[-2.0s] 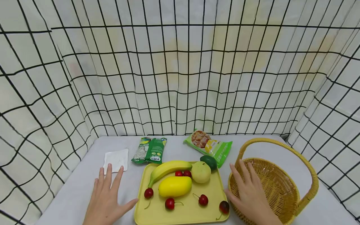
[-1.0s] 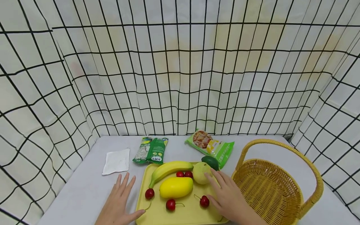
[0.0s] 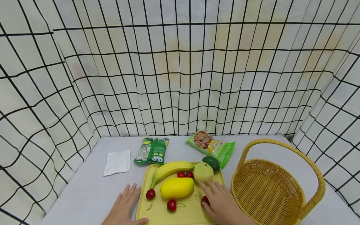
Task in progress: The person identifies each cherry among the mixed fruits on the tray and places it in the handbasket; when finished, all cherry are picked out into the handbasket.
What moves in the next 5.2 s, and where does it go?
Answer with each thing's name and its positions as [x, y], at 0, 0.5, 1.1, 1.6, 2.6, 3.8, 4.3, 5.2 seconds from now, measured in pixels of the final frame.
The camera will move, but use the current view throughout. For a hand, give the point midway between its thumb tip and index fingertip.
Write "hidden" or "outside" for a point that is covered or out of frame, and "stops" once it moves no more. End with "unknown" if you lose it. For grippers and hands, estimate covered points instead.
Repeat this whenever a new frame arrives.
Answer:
red cherry: [205, 201] [205, 201] [204, 202] [205, 201] [215, 190] [245, 178] [252, 178] [251, 189]
right hand: [193, 191] [194, 197] [195, 200] [195, 199] [205, 188] [235, 175] [241, 175] [241, 189]

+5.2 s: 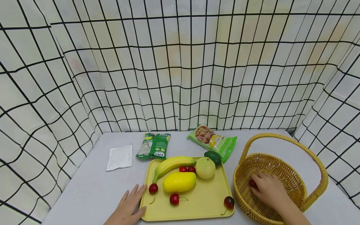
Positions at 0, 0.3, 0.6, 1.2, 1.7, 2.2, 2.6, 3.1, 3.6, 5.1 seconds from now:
right hand: [243, 183] [243, 186] [242, 184] [242, 180] [235, 176] [219, 172] [208, 173] [196, 171] [187, 165] [175, 168]

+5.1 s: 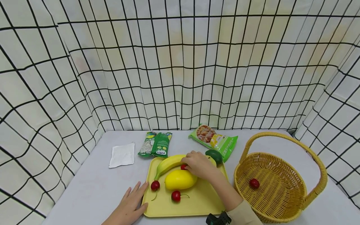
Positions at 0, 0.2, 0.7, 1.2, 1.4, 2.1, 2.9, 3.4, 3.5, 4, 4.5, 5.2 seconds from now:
bright red cherry: [184, 167] [184, 167] [184, 167] [183, 168] [183, 168] [183, 166] [185, 161] [186, 161] [187, 161] [194, 161] [205, 160] [223, 165]
right hand: [176, 166] [175, 166] [175, 166] [174, 169] [175, 170] [176, 168] [176, 162] [177, 162] [178, 163] [185, 161] [193, 160] [213, 166]

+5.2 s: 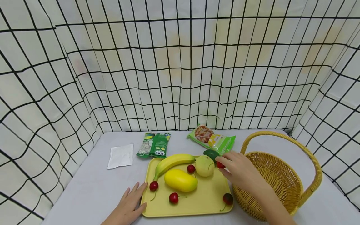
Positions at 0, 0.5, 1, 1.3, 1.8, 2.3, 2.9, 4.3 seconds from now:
bright red cherry: [220, 164] [235, 165] [250, 165] [254, 166] [258, 169] [257, 174] [257, 179] hidden
right hand: [210, 165] [225, 166] [239, 166] [242, 166] [246, 168] [246, 174] [245, 179] [232, 171]

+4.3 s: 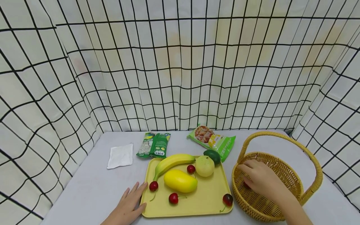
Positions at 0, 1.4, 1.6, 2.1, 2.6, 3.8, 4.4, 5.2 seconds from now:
right hand: [232, 171] [197, 178] [194, 178] [188, 174] [180, 169] [181, 167] [180, 167] [178, 165]

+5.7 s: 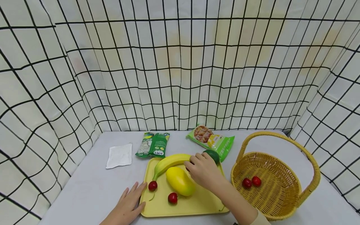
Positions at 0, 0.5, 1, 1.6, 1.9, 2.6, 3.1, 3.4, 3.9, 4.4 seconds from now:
dark red cherry: [189, 168] [198, 167] [210, 164] [225, 163] [232, 163] [247, 168] [251, 174] [251, 176] [250, 178] [248, 179]
right hand: [182, 166] [191, 165] [202, 163] [217, 163] [224, 163] [237, 169] [241, 174] [242, 176] [240, 177] [239, 179]

